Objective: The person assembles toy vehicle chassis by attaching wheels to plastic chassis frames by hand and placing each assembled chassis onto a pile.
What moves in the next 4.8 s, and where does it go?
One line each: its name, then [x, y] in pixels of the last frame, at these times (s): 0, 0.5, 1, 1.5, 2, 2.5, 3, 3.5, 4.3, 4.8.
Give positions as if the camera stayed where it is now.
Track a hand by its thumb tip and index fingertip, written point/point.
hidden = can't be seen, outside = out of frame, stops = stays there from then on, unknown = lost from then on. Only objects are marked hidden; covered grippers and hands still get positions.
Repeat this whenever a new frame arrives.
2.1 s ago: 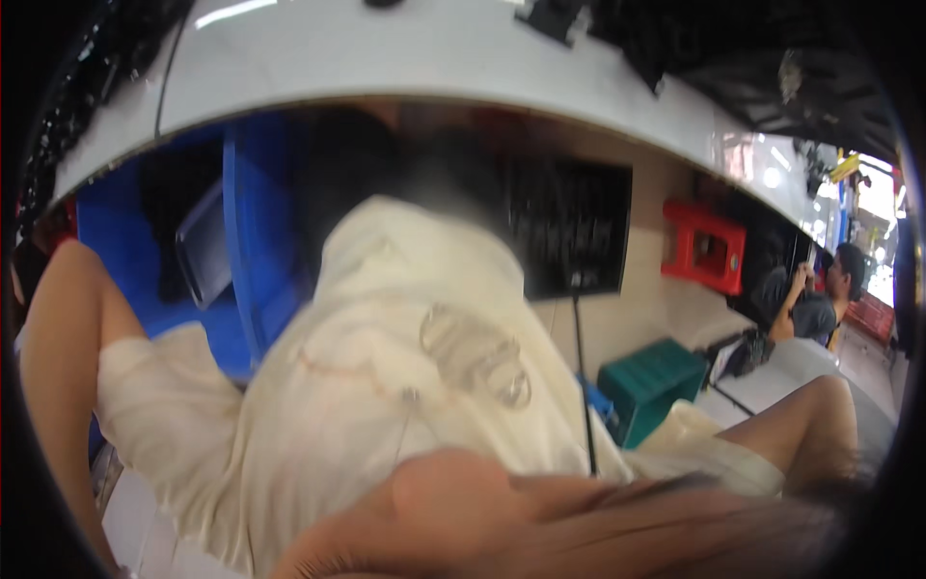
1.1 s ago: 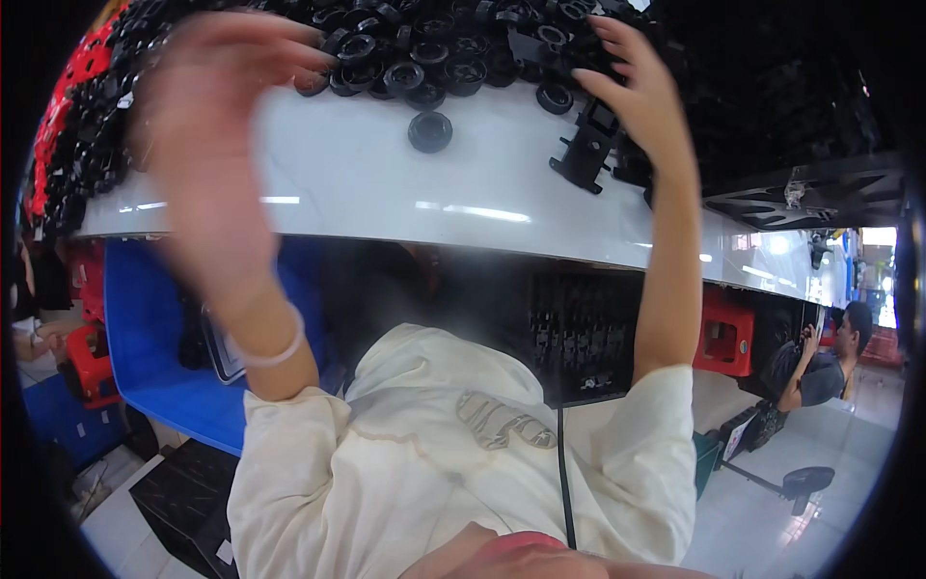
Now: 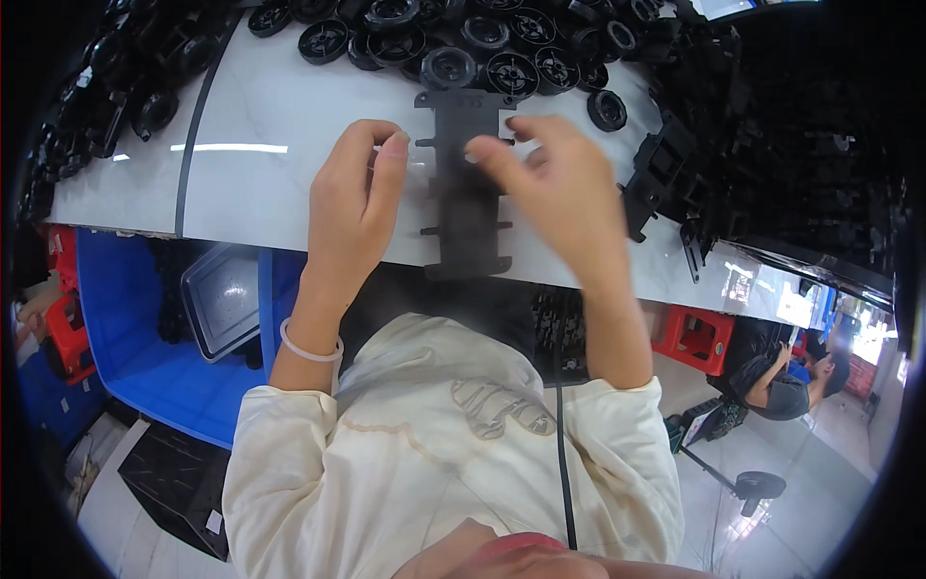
black plastic chassis frame: [466, 182] [477, 188] [477, 188] [477, 188] [473, 183] [473, 187] [465, 188] [492, 198] [479, 282] [500, 324]
black toy wheel: [373, 162] [385, 161] [396, 159] [406, 158] [426, 163] [429, 168] [432, 174] [435, 180] [449, 246] [462, 302]
black toy wheel: [511, 75] [500, 76] [596, 154] [554, 146] [523, 151] [537, 146] [524, 148] [552, 172] [531, 305] [545, 347]
left hand: [393, 134]/[402, 142] [410, 127]/[413, 130] [410, 127]/[415, 132] [401, 113]/[407, 130] [423, 111]/[419, 129] [424, 112]/[427, 119] [429, 114]/[422, 130] [404, 127]/[436, 142] [372, 181]/[490, 175] [408, 280]/[562, 291]
right hand: [483, 146]/[521, 133] [511, 88]/[477, 58] [592, 155]/[595, 119] [538, 170]/[544, 128] [538, 143]/[525, 115] [558, 139]/[544, 108] [527, 150]/[537, 109] [502, 166]/[522, 119] [593, 249]/[508, 223] [612, 342]/[496, 311]

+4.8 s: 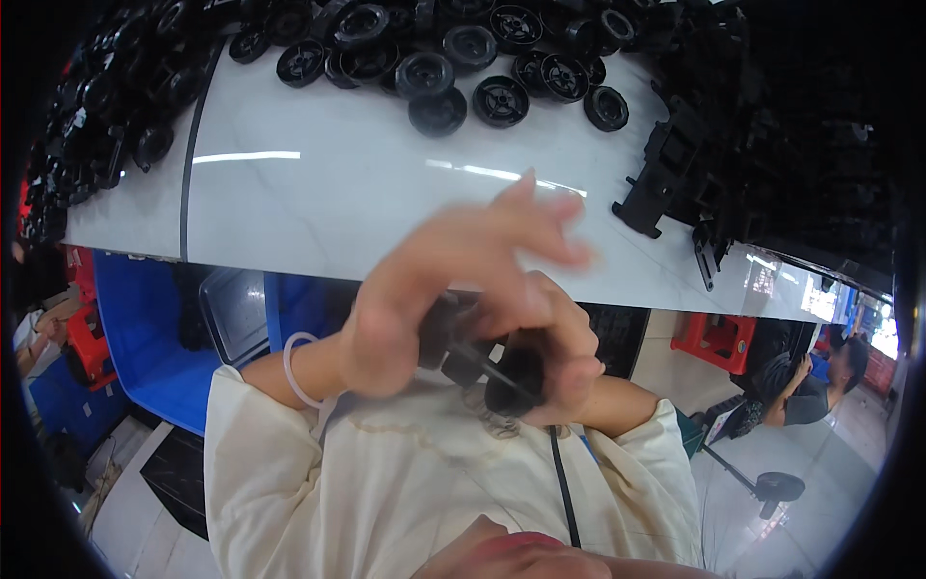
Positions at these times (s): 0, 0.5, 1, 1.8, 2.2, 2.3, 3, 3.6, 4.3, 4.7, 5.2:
black plastic chassis frame: [477, 352] [479, 338] [488, 330] [446, 171] [448, 172] [465, 161] [501, 228] [498, 225] [472, 205] stops
black toy wheel: [438, 330] hidden hidden [386, 151] [386, 147] [406, 170] [453, 261] [457, 258] [439, 256] [439, 256] [423, 246]
black toy wheel: [515, 382] [529, 375] [547, 333] [462, 104] [461, 99] [461, 97] [521, 233] [521, 233] [521, 233] [521, 233] [509, 244]
black toy wheel: hidden hidden hidden hidden hidden hidden [425, 134] [375, 198] [378, 166] [400, 169] [419, 157]
black toy wheel: [606, 109] [606, 109] [606, 109] [612, 102] [641, 124] [641, 124] [615, 131] [613, 159] [598, 160] [570, 160] [543, 170]
left hand: [326, 346]/[522, 332] [354, 217]/[500, 241] [426, 213]/[509, 238] [406, 70]/[438, 52] [371, 71]/[453, 48] [374, 81]/[448, 59] [447, 148]/[443, 123] [365, 196]/[384, 158] [357, 130]/[383, 131] [383, 132]/[396, 140] [403, 113]/[407, 127]
right hand: [595, 374]/[480, 334] [595, 274]/[490, 309] [586, 202]/[514, 270] [583, 106]/[580, 83] [439, 263]/[449, 190] [509, 234]/[490, 193] [591, 125]/[591, 100] [484, 322]/[492, 239] [581, 193]/[578, 142] [563, 159]/[570, 140] [543, 165]/[548, 119]

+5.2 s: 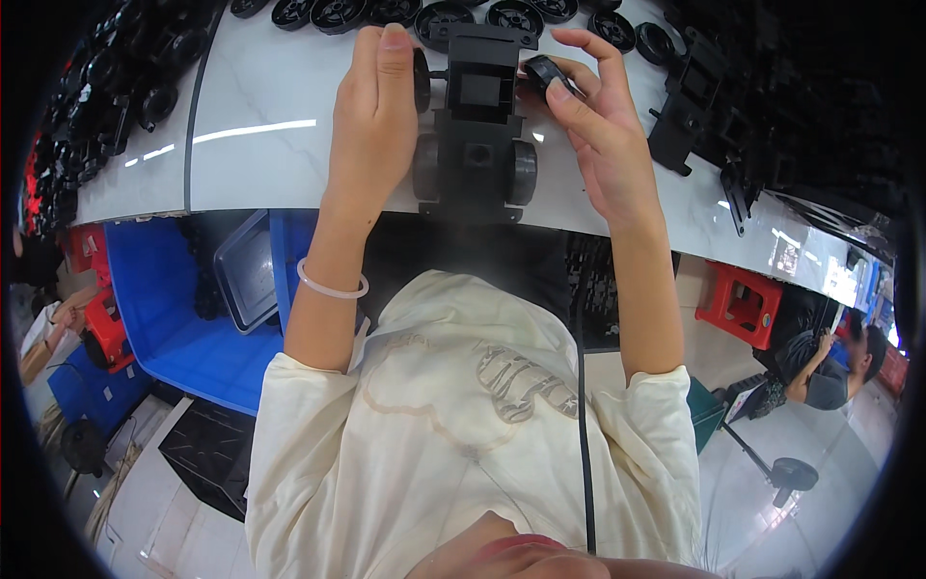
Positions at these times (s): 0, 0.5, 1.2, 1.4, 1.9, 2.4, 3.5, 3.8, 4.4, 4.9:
black plastic chassis frame: [477, 124] [487, 122] [479, 123] [492, 131] [494, 130] [501, 147] hidden hidden hidden hidden
black plastic chassis frame: [686, 110] [686, 110] [686, 110] [686, 110] [686, 110] [686, 110] [686, 110] [690, 95] [638, 118] [441, 138]
black toy wheel: [425, 168] [436, 165] [423, 165] [440, 192] [441, 184] hidden hidden hidden hidden hidden
black toy wheel: [522, 172] [530, 174] [519, 181] [540, 196] [538, 202] hidden hidden hidden hidden hidden
black toy wheel: [420, 80] [435, 69] [434, 74] [440, 78] [453, 87] hidden hidden hidden hidden hidden
black toy wheel: [425, 174] [425, 174] [425, 174] [425, 174] [425, 174] [425, 174] [483, 87] [514, 80] stops
black toy wheel: hidden hidden hidden hidden hidden hidden [333, 29] [284, 55] [357, 142] [366, 117]
left hand: [398, 31]/[408, 56] [422, 11]/[427, 43] [382, 22]/[429, 21] [478, 29]/outside [429, 0]/outside [534, 142]/[498, 40] [350, 37]/[339, 11] [308, 29]/[316, 30] [391, 135]/[367, 111] [347, 87]/[363, 100]
right hand: [551, 80]/[555, 41] [554, 97]/[560, 42] [579, 87]/[581, 39] [589, 24]/outside [562, 24]/[510, 15] [590, 72]/[546, 28] [477, 120]/[471, 73] [671, 89]/[701, 47] [615, 117]/[632, 70] [494, 96]/[493, 48]

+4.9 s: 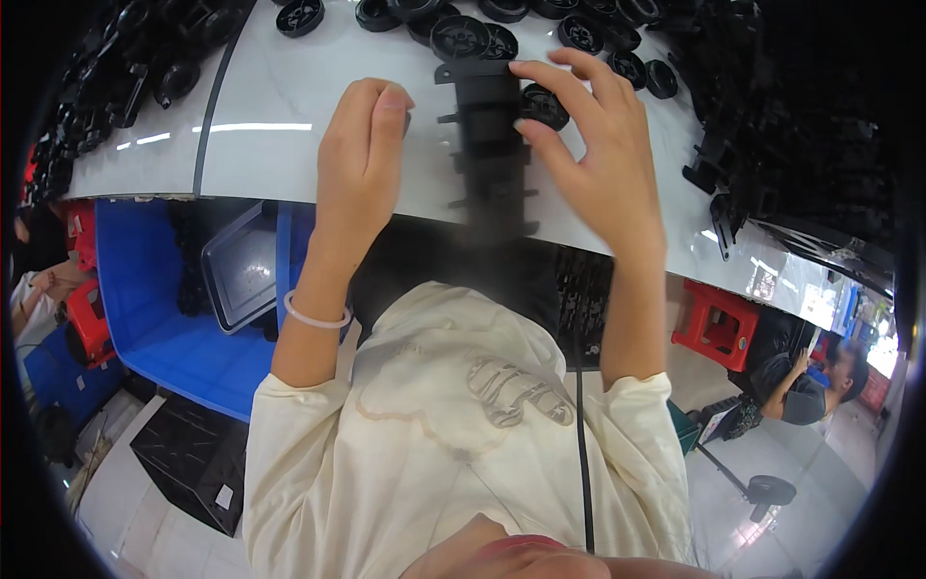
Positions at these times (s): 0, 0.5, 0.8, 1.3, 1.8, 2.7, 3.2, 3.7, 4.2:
black plastic chassis frame: [489, 152] [499, 155] [508, 154] [503, 150] [485, 161] [511, 179] [497, 176] [536, 385] [528, 108]
black toy wheel: [543, 107] [547, 119] [603, 128] [554, 127] [557, 131] [575, 149] [559, 183] hidden hidden
black toy wheel: [404, 123] [433, 119] [443, 116] [444, 119] [434, 121] [432, 128] [434, 163] [463, 112] [482, 80]
left hand: [393, 91]/[401, 106] [478, 101]/[444, 95] [492, 105]/[462, 95] [483, 100]/[460, 91] [470, 96]/[455, 101] [391, 75]/[451, 90] [376, 92]/[499, 73] [467, 388]/[590, 345] outside
right hand: [529, 119]/[533, 76] [554, 148]/[538, 107] [584, 150]/[591, 111] [551, 149]/[562, 88] [553, 165]/[560, 96] [499, 149]/[530, 103] [527, 234]/[533, 108] [532, 430]/[446, 355] [561, 67]/[571, 41]

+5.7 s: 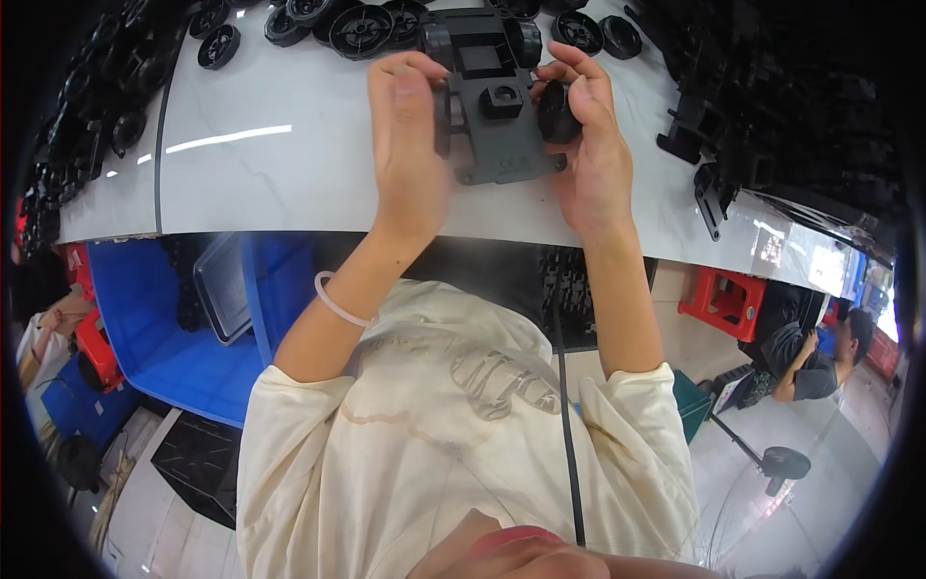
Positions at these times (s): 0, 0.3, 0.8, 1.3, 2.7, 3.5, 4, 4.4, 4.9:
black plastic chassis frame: [492, 98] [495, 103] [489, 106] [490, 110] [486, 117] [473, 108] [502, 109] [494, 137] [469, 159]
black toy wheel: [525, 41] [527, 45] [529, 44] [530, 51] [529, 62] [528, 68] hidden hidden hidden
black toy wheel: [435, 43] [438, 46] [434, 50] [435, 57] [433, 63] [431, 55] hidden hidden hidden
black toy wheel: [441, 119] [443, 125] [443, 137] hidden [410, 139] [417, 145] hidden hidden hidden
black toy wheel: [557, 111] [556, 124] [551, 129] [554, 134] [554, 141] [524, 155] [561, 146] hidden hidden
left hand: [395, 72]/[439, 75] [402, 76]/[441, 75] [409, 90]/[443, 88] [417, 90]/[423, 90] [384, 89]/[410, 86] [310, 39]/outside [464, 57]/[551, 91] [711, 112]/[723, 113] [505, 264]/[474, 91]
right hand: [580, 80]/[555, 50] [572, 105]/[554, 55] [564, 111]/[548, 44] [561, 113]/[549, 48] [581, 192]/[576, 72] [572, 52]/outside [606, 84]/[549, 41] [625, 140]/[566, 100] [551, 110]/[458, 82]

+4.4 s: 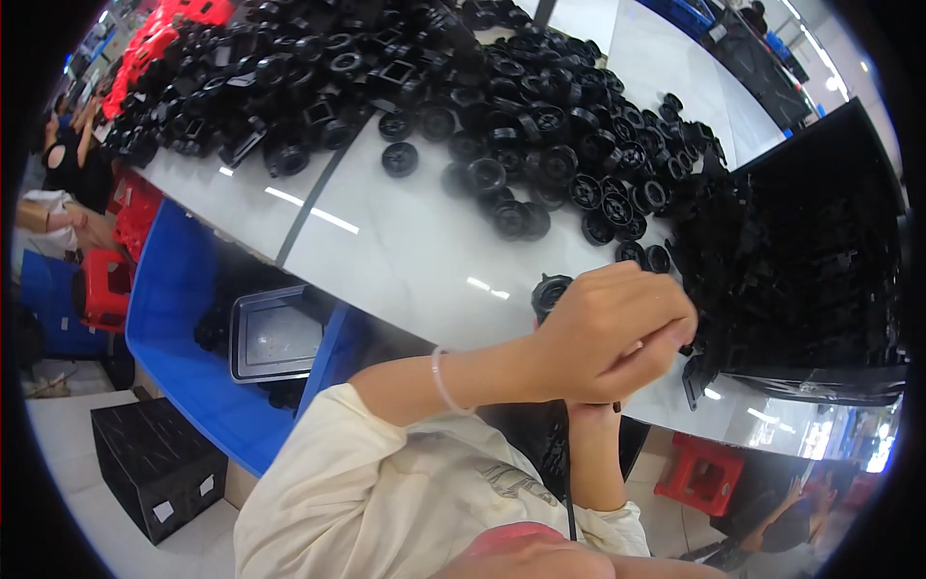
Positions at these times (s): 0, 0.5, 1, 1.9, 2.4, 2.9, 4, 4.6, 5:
black plastic chassis frame: [572, 326] [552, 333] hidden hidden hidden hidden hidden hidden hidden
black plastic chassis frame: hidden hidden hidden hidden hidden [545, 282] [542, 297] stops
black toy wheel: hidden hidden hidden hidden hidden [449, 286] [457, 296] [503, 312] [449, 300]
black toy wheel: hidden hidden hidden hidden hidden hidden [596, 301] [583, 319] [616, 321]
left hand: [671, 331]/[675, 331] [556, 397]/[583, 308] outside [468, 154]/[460, 97] [432, 142]/[442, 131] [460, 301]/[471, 288] [472, 303]/[469, 276] [503, 275]/[501, 291] [421, 238]/[468, 277]
right hand: [636, 336]/[608, 307] [600, 314]/[551, 282] [609, 328]/[581, 304] [683, 185]/[702, 161] [744, 253]/[752, 218] [526, 351]/[513, 296] [583, 319]/[594, 277] [571, 342]/[589, 297] [556, 341]/[523, 322]

